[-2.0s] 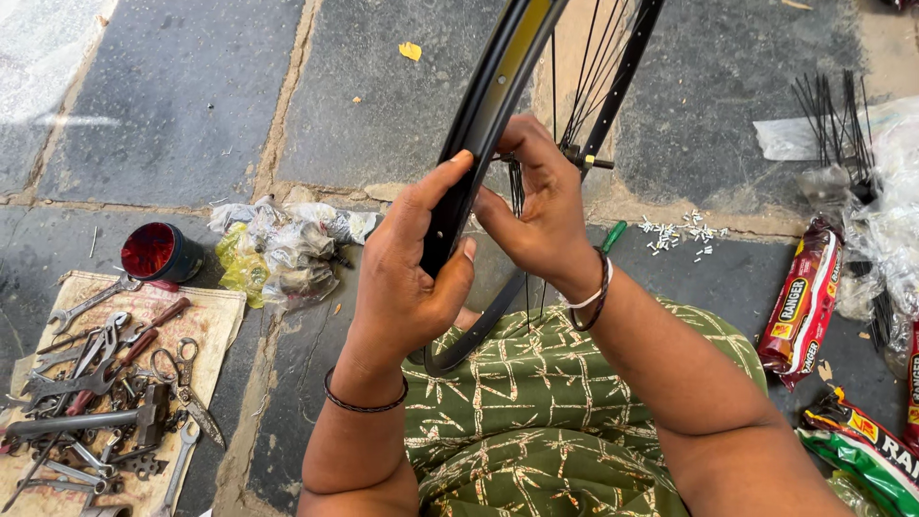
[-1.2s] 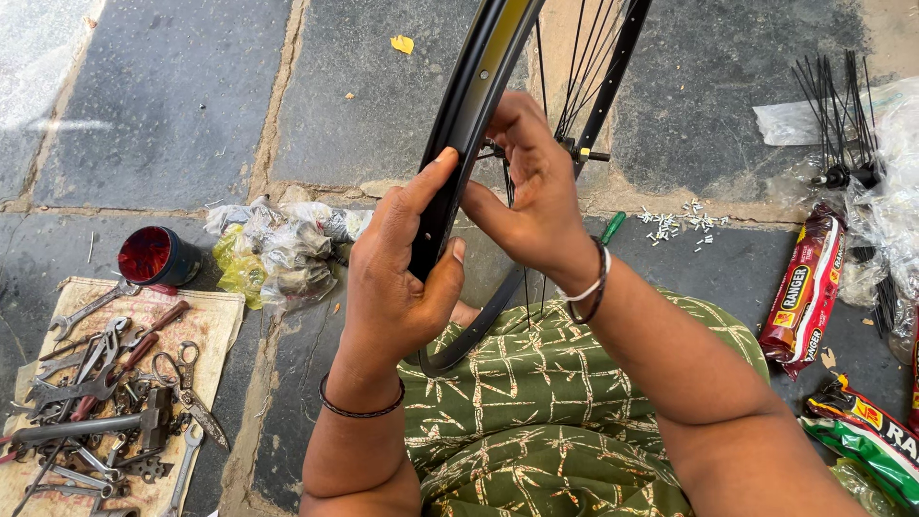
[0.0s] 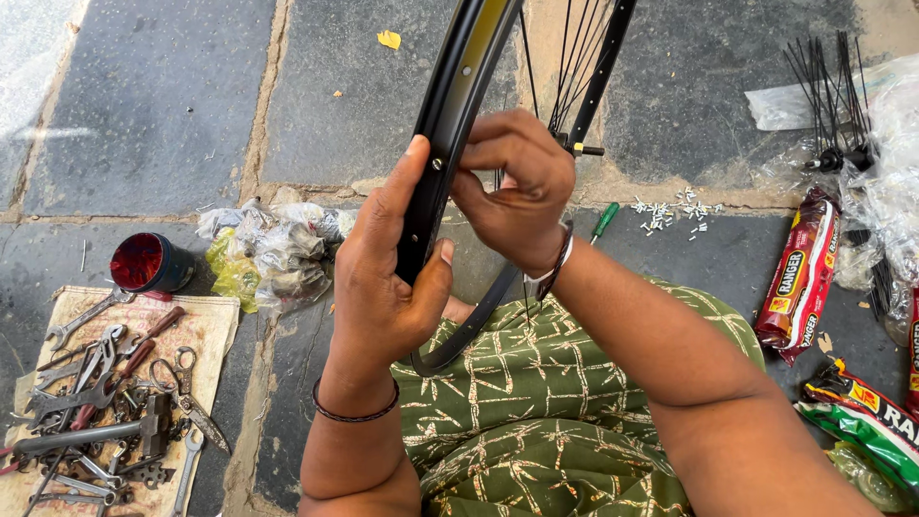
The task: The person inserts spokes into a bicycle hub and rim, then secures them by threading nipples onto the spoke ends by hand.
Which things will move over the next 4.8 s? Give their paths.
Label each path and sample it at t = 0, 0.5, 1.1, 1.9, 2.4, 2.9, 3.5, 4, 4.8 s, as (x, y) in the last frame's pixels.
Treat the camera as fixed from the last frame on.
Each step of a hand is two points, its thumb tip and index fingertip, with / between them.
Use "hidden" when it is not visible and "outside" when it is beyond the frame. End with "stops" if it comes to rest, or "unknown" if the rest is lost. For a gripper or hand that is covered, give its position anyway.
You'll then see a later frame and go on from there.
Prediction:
black bicycle wheel with hub and spokes: (498, 134) (501, 135) (515, 148) (524, 157) (524, 170) (521, 168) (515, 149) (487, 142) (462, 145)
left hand: (435, 246)/(416, 150) (439, 246)/(429, 154) (511, 82)/outside (536, 56)/outside (549, 57)/outside (519, 68)/outside (503, 155)/(442, 53) (416, 216)/(358, 176) (425, 241)/(365, 194)
right hand: (439, 167)/(456, 158) (446, 167)/(449, 152) (453, 176)/(462, 145) (571, 6)/outside (569, 28)/outside (570, 1)/outside outside (533, 247)/(532, 226) (449, 203)/(452, 173)

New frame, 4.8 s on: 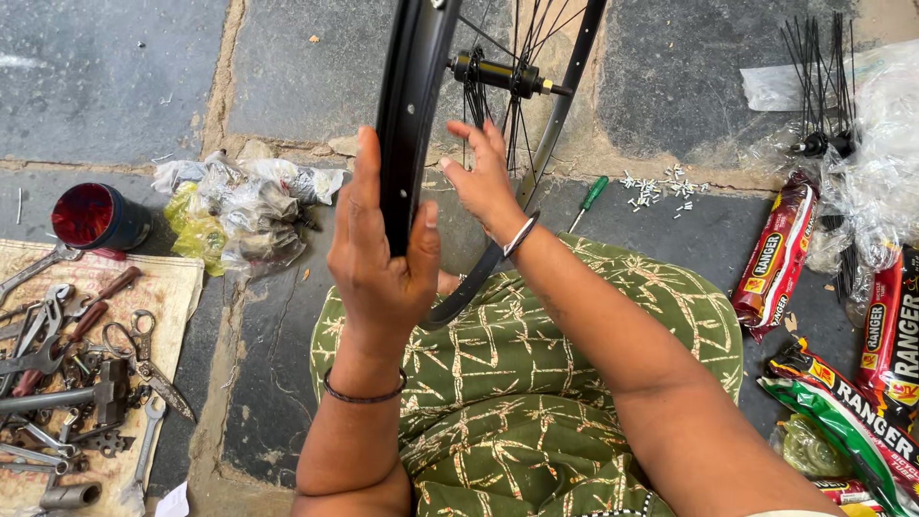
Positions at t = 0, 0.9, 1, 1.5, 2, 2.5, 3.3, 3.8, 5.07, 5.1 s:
black bicycle wheel with hub and spokes: (481, 89) (467, 85) (472, 87) (479, 97) (474, 96) (477, 84) (481, 93) (485, 93) (500, 114) (498, 115)
thin black spoke: hidden hidden hidden (485, 136) (486, 142) (491, 134) (480, 98) (480, 101) (517, 115) (518, 115)
left hand: (431, 199)/(366, 140) (431, 205)/(376, 155) (430, 203)/(384, 158) (449, 210)/(452, 190) (460, 208)/(442, 190) (461, 205)/(439, 191) (424, 119)/(405, 117) (433, 128)/(403, 118) (496, 199)/(478, 146) (488, 206)/(467, 139)
right hand: (446, 161)/(451, 127) (485, 210)/(494, 175) (487, 205)/(489, 178) (488, 196)/(469, 129) (460, 189)/(461, 176) (523, 102)/(521, 95) (483, 181)/(488, 181) (477, 174)/(472, 172) (528, 128)/(518, 115) (528, 126)/(516, 114)

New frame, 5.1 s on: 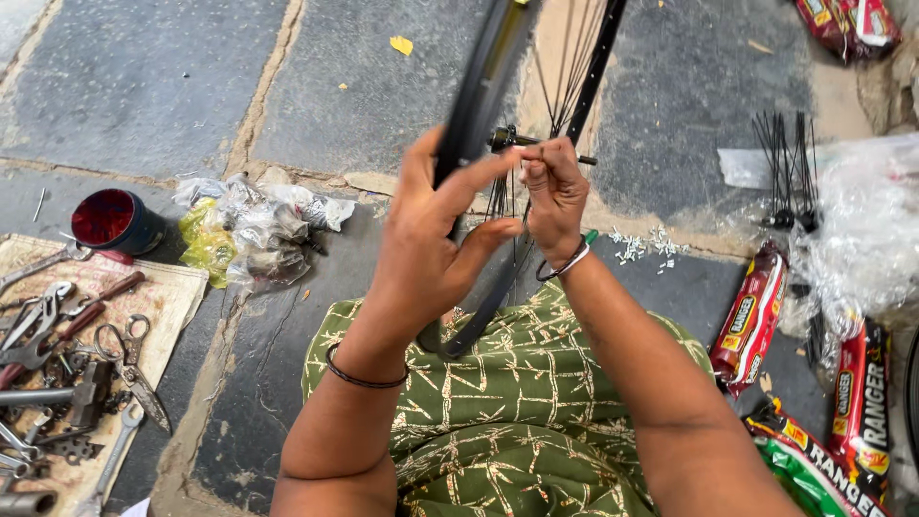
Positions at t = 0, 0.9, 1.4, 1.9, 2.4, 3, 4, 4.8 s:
black bicycle wheel with hub and spokes: (514, 136) (507, 135) (503, 138) (498, 118) (505, 117) (523, 129) (532, 120) (545, 125)
left hand: (501, 210)/(487, 155) (470, 236)/(482, 184) (464, 268)/(471, 212) (452, 277)/(464, 223) (457, 275)/(470, 222) (487, 251)/(498, 195) (500, 245)/(511, 208) (490, 260)/(492, 232)
right hand: (528, 162)/(518, 152) (578, 169)/(576, 149) (609, 227)/(637, 225) (607, 236)/(629, 235) (631, 220)/(641, 225) (588, 215)/(553, 208) (491, 229)/(462, 208) (454, 248)/(467, 235)

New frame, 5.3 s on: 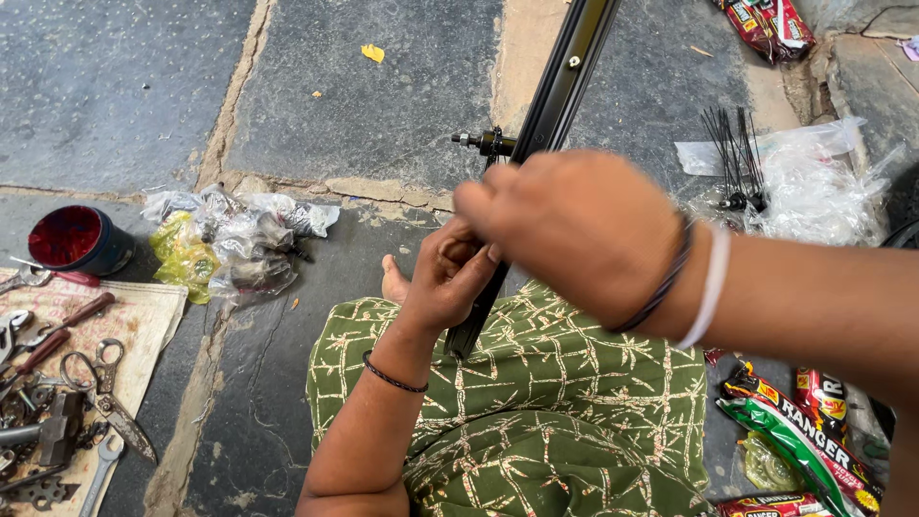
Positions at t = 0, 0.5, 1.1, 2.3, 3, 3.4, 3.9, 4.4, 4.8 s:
black bicycle wheel with hub and spokes: (538, 136) (549, 129) (547, 146) (537, 122) (536, 128) (532, 133) (519, 118) (518, 149) (519, 153)
left hand: (494, 252)/(499, 229) (506, 247)/(516, 204) (502, 265)/(499, 244) (499, 244)/(508, 196) (501, 246)/(512, 208) (489, 252)/(493, 231) (468, 249)/(473, 224) (485, 226)/(478, 203) (485, 228)/(482, 214)
right hand: (516, 222)/(502, 207) (547, 205)/(506, 197) (486, 243)/(502, 233) (523, 195)/(488, 187) (509, 216)/(492, 204) (467, 226)/(487, 213) (483, 214)/(483, 191) (498, 216)/(484, 217) (499, 222)/(487, 219)

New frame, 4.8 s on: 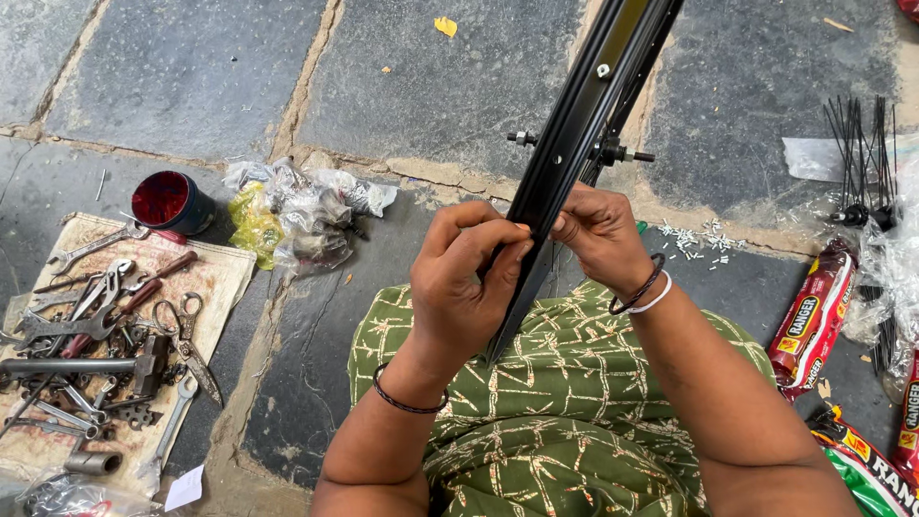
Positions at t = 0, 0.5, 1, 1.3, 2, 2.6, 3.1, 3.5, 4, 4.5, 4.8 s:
black bicycle wheel with hub and spokes: (577, 148) (577, 145) (572, 147) (576, 150) (574, 148) (563, 160) (556, 130) (563, 96) (606, 115) (634, 139) (630, 138)
green-handled screwdriver: (640, 228) (640, 228) (640, 228) (640, 228) (640, 228) (640, 228) (640, 228) (678, 198) (773, 119) (645, 289) (579, 319)
small silver spoke nipple: hidden hidden hidden hidden hidden hidden (488, 222) (488, 240) (578, 196) (613, 191) (611, 193)
left hand: (522, 240)/(518, 227) (523, 251)/(528, 229) (518, 251)/(523, 233) (518, 255)/(531, 237) (519, 256)/(523, 237) (494, 259)/(507, 224) (484, 239)/(494, 203) (495, 248)/(504, 217) (563, 225)/(590, 180) (590, 230)/(606, 188) (588, 230)/(607, 188)
right hand: (551, 221)/(539, 216) (555, 225)/(542, 215) (553, 231)/(533, 224) (535, 246)/(524, 232) (533, 253)/(532, 234) (517, 236)/(534, 224) (637, 201)/(641, 191) (607, 228)/(613, 224) (822, 121)/(888, 82) (681, 239)/(695, 186) (638, 253)/(610, 240)

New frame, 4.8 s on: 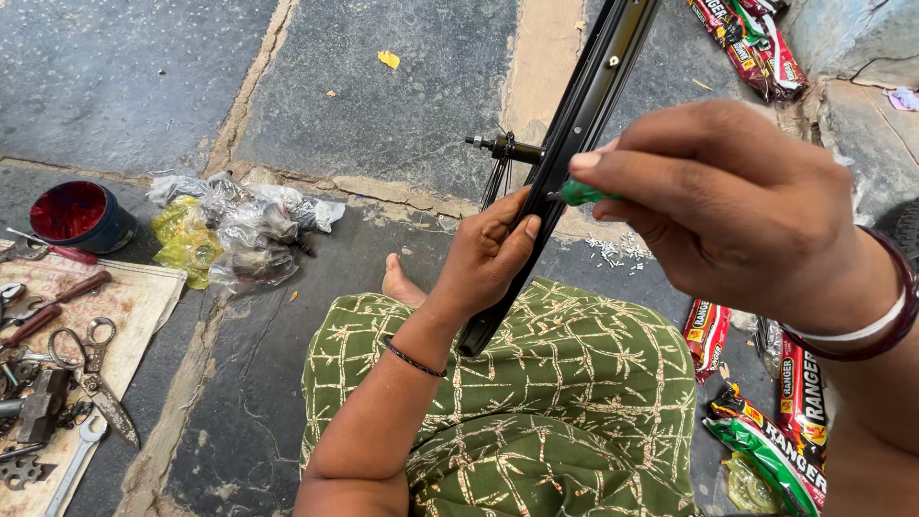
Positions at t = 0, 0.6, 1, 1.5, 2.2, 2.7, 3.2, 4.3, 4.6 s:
black bicycle wheel with hub and spokes: (563, 151) (568, 152) (571, 147) (608, 73) (557, 146) (572, 130) (548, 139) (550, 144) (489, 311)
left hand: (536, 225)/(547, 193) (540, 227)/(550, 190) (542, 230)/(546, 213) (539, 235)/(537, 228) (526, 237)/(526, 216) (518, 236)/(529, 241) (490, 247)/(486, 215) (464, 206)/(470, 194) (463, 210)/(472, 203)
right hand: (596, 192)/(584, 165) (614, 207)/(563, 194) (638, 272)/(508, 221) (569, 237)/(500, 195) (535, 262)/(466, 246) (523, 252)/(438, 199) (450, 280)/(387, 244) (374, 183)/(363, 169) (488, 176)/(479, 155)

